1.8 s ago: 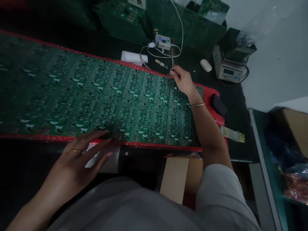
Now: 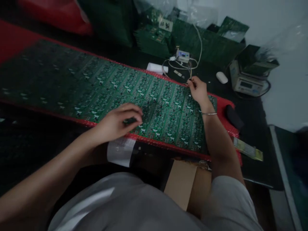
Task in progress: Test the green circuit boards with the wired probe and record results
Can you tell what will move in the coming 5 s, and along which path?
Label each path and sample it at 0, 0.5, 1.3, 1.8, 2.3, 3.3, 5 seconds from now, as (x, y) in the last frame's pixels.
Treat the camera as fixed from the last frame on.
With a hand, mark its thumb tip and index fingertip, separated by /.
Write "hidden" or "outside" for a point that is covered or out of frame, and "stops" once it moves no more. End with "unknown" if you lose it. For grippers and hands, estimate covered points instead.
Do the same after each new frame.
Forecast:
wired test probe: (190, 80) (189, 79) (188, 76) (178, 75) (178, 78) (177, 77) (163, 74)
left hand: (141, 120)/(141, 123) (176, 90)/(175, 92) (177, 100)/(178, 93) (127, 135)/(135, 122) (114, 147)/(118, 144) (162, 88)/(162, 90) unknown
right hand: (187, 80)/(188, 85) (186, 80)/(186, 84) (184, 75)/(185, 81) (175, 77)/(173, 81) (177, 79)/(177, 82) (174, 78)/(174, 81) (164, 75)/(164, 78)

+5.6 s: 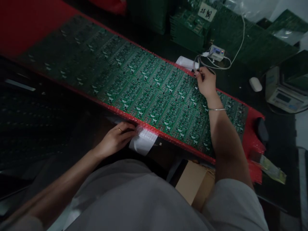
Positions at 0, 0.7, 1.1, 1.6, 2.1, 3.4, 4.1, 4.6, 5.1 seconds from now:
wired test probe: (197, 70) (196, 69) (195, 70) (193, 60) (187, 63) (186, 65) (183, 64) (186, 62) (174, 55)
left hand: (134, 135)/(138, 134) (181, 79)/(181, 81) (182, 79)/(181, 81) (175, 97)/(172, 102) (121, 141)/(122, 144) (130, 127)/(134, 130) (171, 71)/(170, 74) (169, 85)/(171, 80) (128, 129)/(136, 122)
right hand: (196, 73)/(196, 76) (196, 71)/(194, 74) (195, 71)/(193, 74) (191, 62)/(190, 66) (184, 64)/(183, 68) (183, 65)/(183, 69) (181, 66)/(180, 69) (183, 62)/(181, 66) (172, 58)/(171, 61)

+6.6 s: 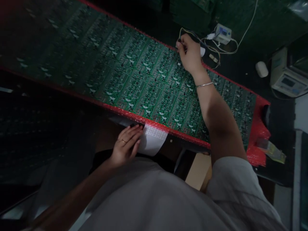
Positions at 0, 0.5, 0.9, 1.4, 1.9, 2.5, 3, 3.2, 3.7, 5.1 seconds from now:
wired test probe: (180, 40) (180, 41) (180, 40) (179, 40) (179, 40) (182, 37) (176, 37) (171, 42) (167, 45) (171, 27)
small white sticker strip: hidden hidden hidden hidden (143, 134) (157, 67) (162, 54) (162, 55) (161, 52) (150, 46)
left hand: (138, 140)/(144, 132) (142, 134)/(145, 130) (142, 133)/(144, 131) (143, 132)/(145, 129) (140, 133)/(142, 134) (151, 64)/(152, 67) (158, 52)/(158, 55) (159, 53)/(158, 56) (161, 52)/(158, 55) (148, 44)/(147, 47)
right hand: (176, 42)/(177, 46) (178, 43)/(177, 46) (179, 43)/(177, 46) (178, 43)/(177, 46) (178, 43)/(177, 45) (178, 37)/(178, 44) (172, 39)/(170, 45) (169, 45)/(167, 48) (166, 47)/(164, 51) (167, 24)/(168, 37)

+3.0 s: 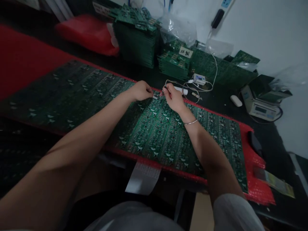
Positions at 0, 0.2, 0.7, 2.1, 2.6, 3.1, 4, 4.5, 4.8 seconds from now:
wired test probe: (165, 87) (161, 90) (159, 91) (161, 81) (157, 82) (146, 89) (155, 82) stops
small white sticker strip: (155, 97) (155, 97) (155, 95) (145, 92) (145, 93) (144, 94) (141, 109) (131, 91) (131, 89)
left hand: (152, 96)/(152, 97) (153, 96)/(152, 98) (154, 95)/(153, 97) (144, 91)/(144, 92) unknown
right hand: (162, 88)/(161, 91) (160, 92)/(159, 93) (158, 93)/(157, 95) (157, 80)/(159, 86) (153, 81)/(154, 87) (145, 91)/(145, 91) (153, 83)/(155, 87) stops

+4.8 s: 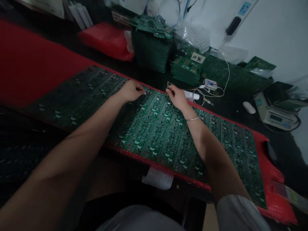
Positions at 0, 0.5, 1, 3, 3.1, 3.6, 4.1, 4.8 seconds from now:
wired test probe: (168, 88) (168, 88) (162, 80) hidden hidden hidden (158, 82) (146, 78)
small white sticker strip: hidden hidden hidden hidden hidden hidden (129, 120) (129, 88)
left hand: (144, 92)/(144, 94) (144, 92)/(144, 91) (146, 100)/(148, 96) (157, 181)/(163, 177) (157, 180)/(163, 178) (158, 181)/(162, 183) (123, 120)/(125, 121) (128, 86)/(127, 88)
right hand: (166, 89)/(167, 93) (166, 88)/(167, 92) (159, 81)/(160, 86) unknown

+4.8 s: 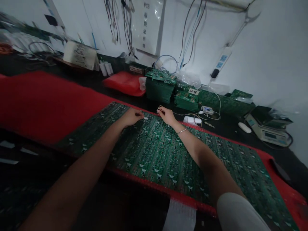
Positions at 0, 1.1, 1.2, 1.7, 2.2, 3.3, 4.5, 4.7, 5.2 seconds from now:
wired test probe: (158, 109) (158, 111) (158, 111) (151, 113) (151, 114) (150, 114) (157, 111) stops
small white sticker strip: (146, 118) (148, 119) (148, 118) (148, 119) (148, 117) (148, 118) (136, 115) (137, 115) (140, 115)
left hand: (146, 117)/(144, 118) (146, 117)/(146, 119) (147, 117)/(147, 119) (147, 117)/(146, 119) (146, 113)/(147, 115) (146, 117)/(149, 110) (136, 115)/(135, 110) (137, 115)/(135, 110) (138, 116)/(140, 111)
right hand: (157, 110)/(158, 114) (156, 112)/(157, 115) (156, 112)/(157, 115) (152, 115)/(151, 116) (150, 117)/(150, 117) (150, 117)/(149, 117) (156, 112)/(157, 114) stops

